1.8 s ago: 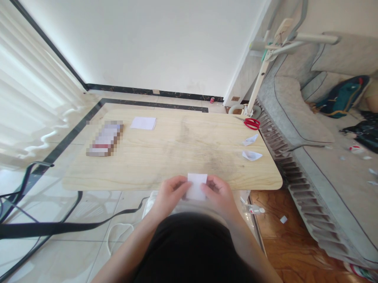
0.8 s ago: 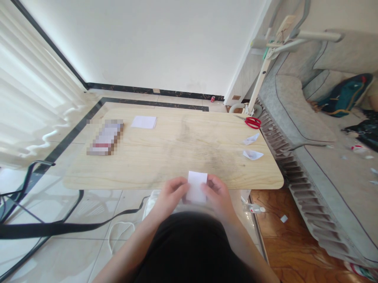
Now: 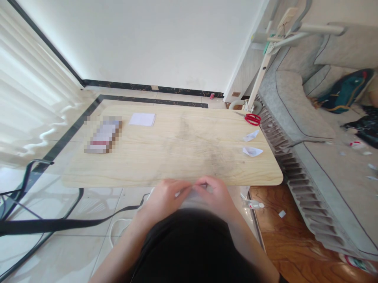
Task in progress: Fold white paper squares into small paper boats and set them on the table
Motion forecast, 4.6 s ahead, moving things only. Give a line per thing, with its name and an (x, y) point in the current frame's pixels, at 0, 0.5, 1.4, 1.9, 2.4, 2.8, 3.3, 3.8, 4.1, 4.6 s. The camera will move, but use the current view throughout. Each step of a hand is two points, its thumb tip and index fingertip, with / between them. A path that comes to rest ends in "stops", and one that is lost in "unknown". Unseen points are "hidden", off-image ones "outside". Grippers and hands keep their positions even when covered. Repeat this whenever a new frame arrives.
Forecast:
folded white paper: (193, 194) (191, 191) (192, 193) (192, 188) (194, 181) (197, 179) (194, 183) stops
left hand: (189, 189)/(194, 191) (183, 183)/(186, 187) (188, 188)/(192, 188) (182, 184)/(185, 185) (181, 180)/(184, 181) (189, 181)/(191, 183) (187, 181)/(188, 180) (189, 184)/(192, 186) (188, 183)/(191, 187) (189, 178)/(192, 180)
right hand: (194, 186)/(193, 189) (197, 183)/(195, 186) (196, 186)/(193, 188) (202, 184)/(198, 186) (200, 179)/(199, 179) (204, 175)/(203, 178) (198, 181)/(199, 186) (199, 184)/(195, 183) (199, 184)/(195, 181) (197, 188)/(189, 182)

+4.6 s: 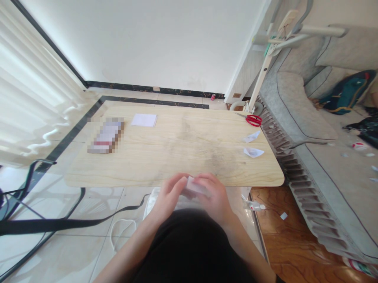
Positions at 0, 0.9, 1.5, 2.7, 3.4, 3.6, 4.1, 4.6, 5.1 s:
left hand: (190, 179)/(193, 180) (192, 183)/(192, 183) (192, 183)/(195, 184) (194, 186)/(196, 189) (193, 186)/(197, 189) (193, 185)/(196, 189) (193, 185)/(197, 190) (192, 186)/(194, 191) (191, 183)/(194, 188)
right hand: (198, 189)/(190, 182) (197, 187)/(197, 180) (200, 184)/(197, 184) (199, 185)/(195, 185) (198, 184)/(195, 185) (198, 184)/(194, 185) (198, 185)/(194, 186) (200, 183)/(198, 186) (199, 181)/(198, 183)

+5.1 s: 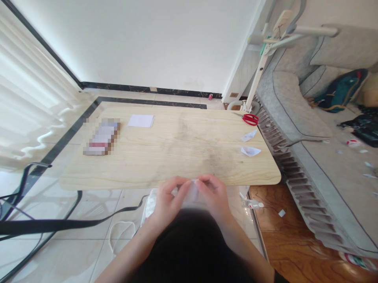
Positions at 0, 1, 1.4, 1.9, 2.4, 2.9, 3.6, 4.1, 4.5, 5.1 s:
folded white paper: (194, 188) (193, 184) (193, 183) (191, 194) (189, 187) (188, 184) (178, 181) (193, 180) (194, 180) (194, 185)
left hand: (189, 183)/(192, 188) (189, 182)/(193, 185) (188, 181)/(191, 186) (191, 183)/(189, 195) (184, 176)/(181, 189) (189, 175)/(187, 188) (176, 170)/(173, 182) (186, 180)/(190, 190) (190, 182)/(194, 188) (192, 182)/(194, 190)
right hand: (196, 181)/(196, 184) (195, 183)/(195, 187) (195, 183)/(194, 190) (193, 186)/(196, 196) (188, 190)/(194, 202) (193, 180)/(196, 192) (190, 189)/(185, 181) (197, 179)/(200, 185) (199, 177)/(201, 183) (197, 179)/(199, 188)

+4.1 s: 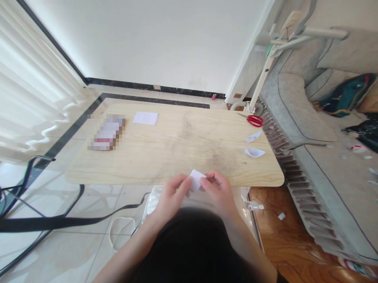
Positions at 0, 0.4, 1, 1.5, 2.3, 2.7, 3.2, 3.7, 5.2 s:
left hand: (190, 178)/(193, 189) (194, 181)/(197, 186) (195, 181)/(197, 188) (195, 183)/(198, 192) (191, 183)/(190, 202) (190, 182)/(186, 201) (189, 178)/(186, 194) (190, 178)/(188, 194) (189, 182)/(185, 198)
right hand: (200, 178)/(203, 184) (203, 176)/(205, 182) (201, 178)/(202, 187) (204, 175)/(203, 184) (202, 178)/(204, 188) (201, 180)/(205, 195) (190, 187)/(189, 194) (193, 184)/(195, 197) (196, 185)/(200, 197)

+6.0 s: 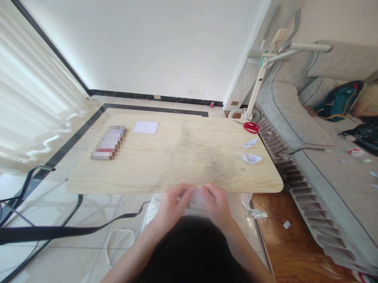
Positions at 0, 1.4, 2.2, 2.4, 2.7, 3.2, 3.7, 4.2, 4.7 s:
folded white paper: (197, 197) (197, 190) (194, 192) (194, 190) (196, 185) (201, 185) (197, 195) (199, 195) (201, 191)
left hand: (193, 189)/(196, 193) (192, 188)/(194, 193) (187, 188)/(187, 194) (186, 190)/(184, 200) (189, 188)/(187, 199) (187, 186)/(187, 193) (190, 188)/(189, 197) (192, 188)/(190, 195) (194, 189)/(193, 194)
right hand: (201, 187)/(204, 200) (201, 185)/(199, 189) (201, 187)/(201, 194) (203, 185)/(202, 191) (200, 187)/(202, 201) (208, 185)/(211, 201) (201, 187)/(205, 201) (203, 188)/(207, 201) (205, 184)/(206, 198)

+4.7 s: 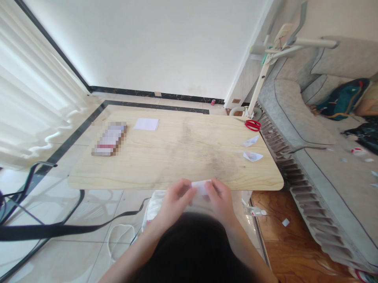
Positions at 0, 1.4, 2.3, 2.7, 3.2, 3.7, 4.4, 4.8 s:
folded white paper: (201, 188) (195, 187) (197, 186) (199, 183) (191, 183) (192, 186) (194, 187) (195, 185)
left hand: (194, 187)/(193, 191) (186, 182)/(188, 188) (190, 182)/(191, 187) (192, 184)/(193, 188) (188, 178)/(192, 176) (194, 190)/(195, 182) (193, 184)/(189, 190) (195, 187)/(194, 188)
right hand: (205, 181)/(206, 195) (203, 183)/(201, 193) (203, 182)/(204, 187) (206, 182)/(202, 180) (199, 188)/(194, 188) (200, 194)/(200, 194) (202, 185)/(203, 188) (198, 187)/(197, 183)

